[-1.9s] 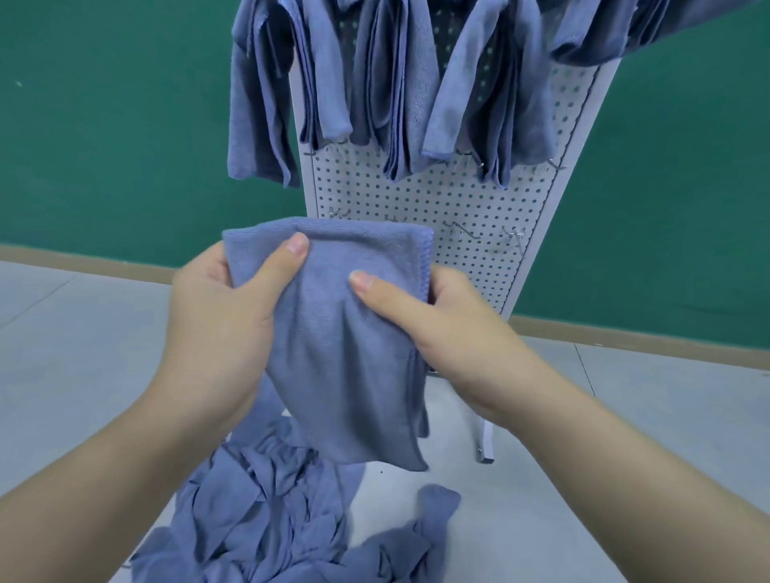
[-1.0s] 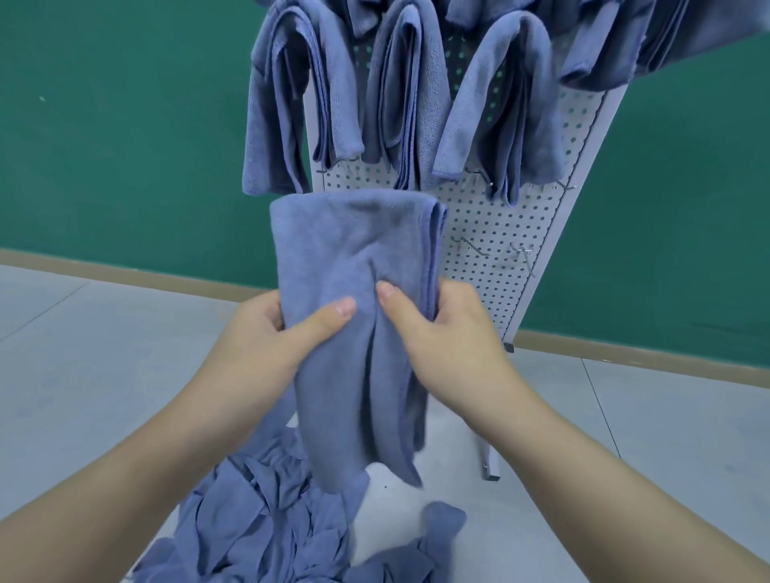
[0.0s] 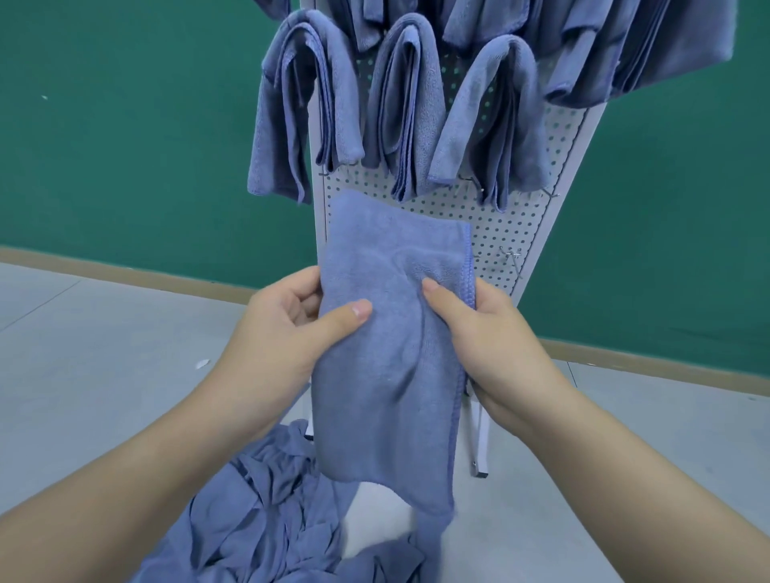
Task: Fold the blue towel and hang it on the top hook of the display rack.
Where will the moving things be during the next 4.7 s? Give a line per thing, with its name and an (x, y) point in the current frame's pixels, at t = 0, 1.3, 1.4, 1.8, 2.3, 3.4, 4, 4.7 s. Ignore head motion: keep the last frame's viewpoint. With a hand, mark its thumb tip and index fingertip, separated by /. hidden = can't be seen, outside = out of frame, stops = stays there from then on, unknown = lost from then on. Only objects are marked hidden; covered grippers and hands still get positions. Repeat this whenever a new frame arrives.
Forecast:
blue towel: (391, 349) (392, 346) (391, 343) (385, 333) (380, 334) (374, 374) (370, 395) (387, 367)
left hand: (361, 306)/(371, 278) (339, 277)/(354, 269) (342, 275)/(353, 275) (332, 271)/(346, 260) (329, 254)/(342, 263) (364, 316)/(379, 298) (374, 335)/(400, 276) (371, 324)/(366, 248)
right hand: (426, 282)/(407, 283) (442, 285)/(423, 280) (444, 284)/(428, 280) (444, 279)/(430, 275) (449, 277)/(427, 276) (439, 298)/(421, 306) (449, 275)/(407, 293) (410, 294)/(389, 294)

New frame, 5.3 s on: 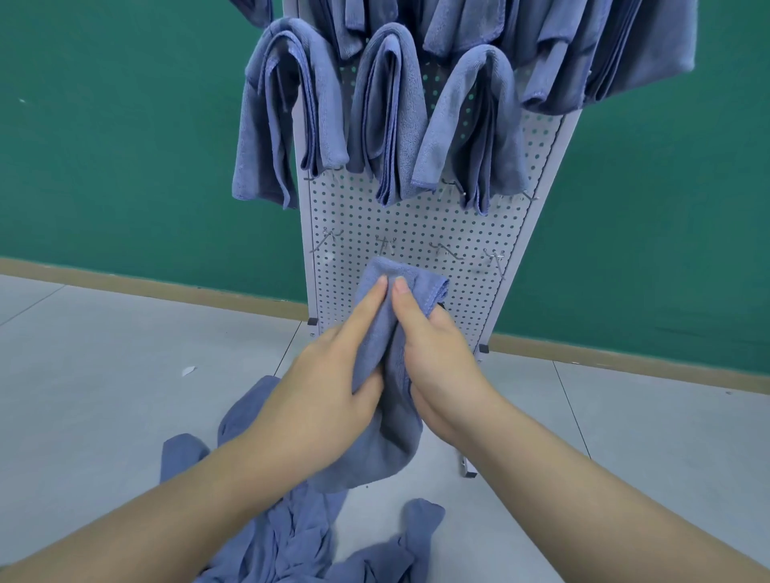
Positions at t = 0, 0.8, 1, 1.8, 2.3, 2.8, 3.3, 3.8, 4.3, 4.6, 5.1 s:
blue towel: (387, 373) (394, 291) (396, 329) (484, 276) (411, 324) (421, 317) (419, 328) (400, 390) (451, 400) (568, 223) outside
left hand: (377, 361)/(383, 269) (385, 332)/(412, 279) (387, 353)/(389, 273) (323, 381)/(355, 342) (438, 334)/(425, 334) (407, 411)/(397, 402) (409, 371)/(410, 347) (427, 360)/(433, 354) (493, 332)/(458, 329) (603, 288)/(617, 199) (671, 11)/outside
right hand: (392, 281)/(364, 297) (354, 278)/(345, 294) (406, 269)/(385, 274) (533, 203)/(489, 199) (442, 219)/(402, 223) (470, 217)/(446, 222) (448, 258)/(434, 265) (505, 358)/(505, 271) (519, 364)/(486, 310) (588, 224)/(562, 193) outside

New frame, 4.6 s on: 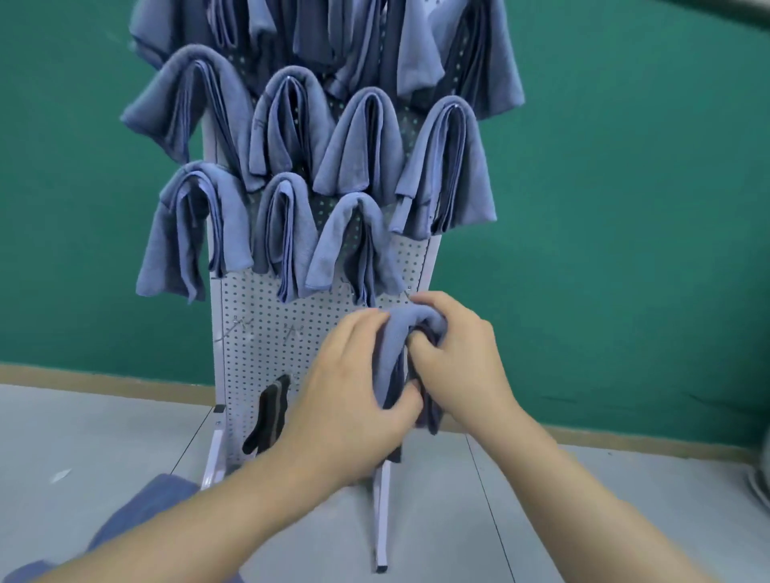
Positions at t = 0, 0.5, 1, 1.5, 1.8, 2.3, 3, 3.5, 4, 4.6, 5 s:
blue towel: (403, 331) (484, 176) (431, 180) (430, 208) (426, 231) (429, 247) stops
blue towel: hidden hidden hidden hidden hidden hidden outside outside (208, 536) (303, 508) (251, 450)
left hand: (416, 384)/(420, 320) (458, 195)/(471, 178) (399, 181)/(417, 172) (403, 215)/(420, 210) (405, 244)/(424, 210) (344, 394)/(359, 355) outside (259, 486)/(237, 517) (252, 353)/(218, 394) (296, 493)/(308, 445) (249, 380)/(255, 401)
right hand: (416, 332)/(399, 308) (501, 190)/(483, 179) (456, 187)/(444, 186) (448, 213)/(438, 210) (439, 241)/(426, 235) (384, 384)/(381, 372) outside (295, 493)/(302, 493) (256, 495)/(281, 445) (300, 398)/(275, 404) (249, 425)/(258, 442)

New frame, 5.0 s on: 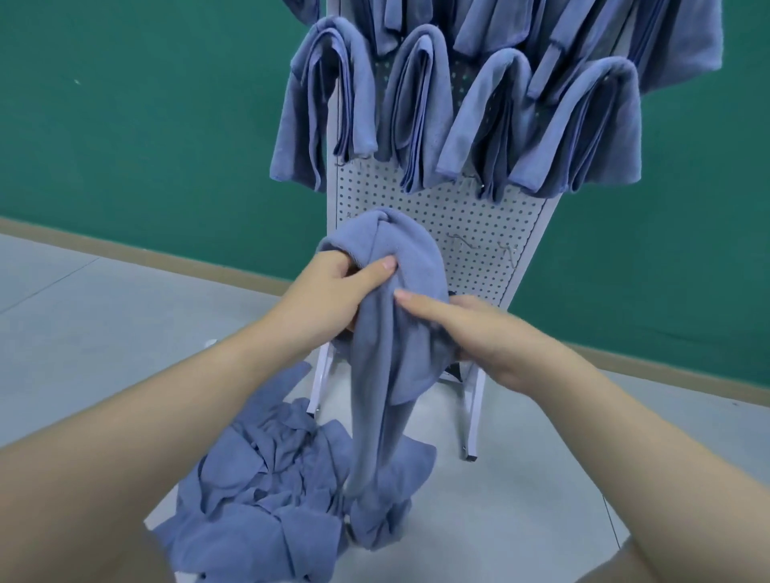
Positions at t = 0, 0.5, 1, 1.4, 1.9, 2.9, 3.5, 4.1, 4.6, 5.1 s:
blue towel: (391, 325) (366, 312) (347, 348) (365, 367) (400, 329) (411, 345) (378, 335) (399, 321) (418, 360) (434, 339)
left hand: (391, 257)/(392, 281) (292, 214)/(294, 255) (350, 257)/(340, 286) (377, 301)/(362, 302) (383, 325)/(372, 322) (422, 292)/(390, 334) (336, 226)/(331, 276) (299, 254)/(311, 267) (322, 322)/(307, 312) (327, 352)/(312, 351)
right hand: (393, 300)/(393, 320) (426, 278)/(416, 290) (341, 306)/(353, 319) (383, 287)/(377, 307) (414, 274)/(403, 286) (437, 258)/(418, 275) (444, 264)/(422, 285) (506, 221)/(493, 250) (483, 250)/(462, 261) (507, 235)/(487, 244)

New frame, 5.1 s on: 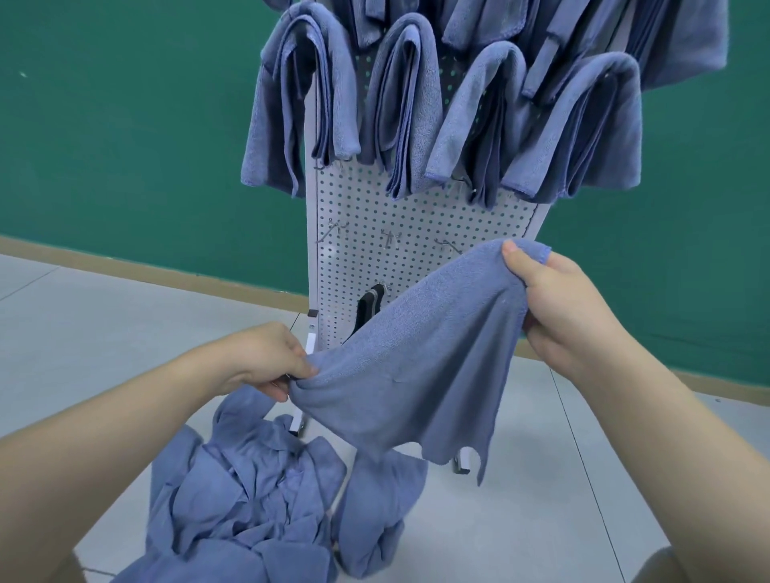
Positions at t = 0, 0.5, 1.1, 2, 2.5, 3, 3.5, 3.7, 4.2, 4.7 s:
blue towel: (427, 361) (436, 365) (423, 351) (362, 342) (381, 371) (403, 309) (366, 385) (385, 373) (384, 338) (397, 377)
left hand: (310, 375)/(292, 376) (314, 371)/(307, 371) (316, 291)/(338, 282) (256, 244)/(276, 237) (293, 252)/(306, 260) (270, 220)/(283, 223) (292, 166)/(307, 173) (369, 235)/(398, 261) (381, 243)/(395, 240) (390, 269)/(396, 247)
right hand: (505, 246)/(483, 256) (522, 246)/(499, 253) (534, 240)/(515, 261) (495, 294)/(479, 300) (492, 273)/(483, 287) (564, 226)/(543, 238) (478, 206)/(474, 232) (428, 222)/(430, 259) (417, 224)/(404, 259) (406, 241)/(364, 252)

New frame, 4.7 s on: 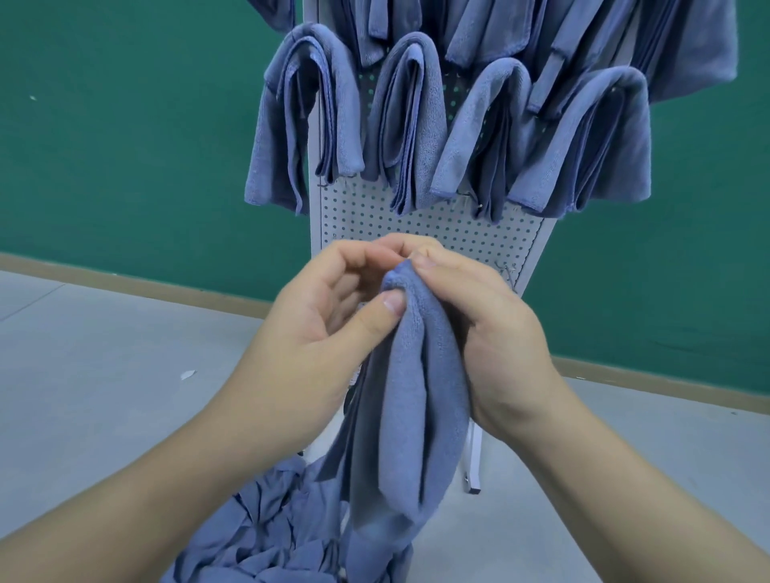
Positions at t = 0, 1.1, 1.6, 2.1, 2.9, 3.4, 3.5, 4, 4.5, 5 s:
blue towel: (407, 409) (378, 426) (339, 364) (347, 409) (350, 393) (355, 386) (341, 372) (363, 387) (384, 407) (382, 370)
left hand: (398, 294)/(404, 271) (398, 299)/(411, 320) (343, 252)/(350, 274) (343, 262)/(354, 281) (283, 238)/(306, 256) (290, 243)/(311, 274) (278, 237)/(299, 273) (263, 232)/(279, 271) (330, 261)/(343, 291) (329, 243)/(338, 260)
right hand: (414, 265)/(371, 276) (393, 312)/(375, 333) (346, 367)/(378, 345) (337, 366)/(363, 364) (413, 311)/(451, 357) (396, 337)/(413, 303) (372, 375)/(374, 343) (410, 294)/(380, 321) (402, 291)/(376, 322) (420, 286)/(393, 295)

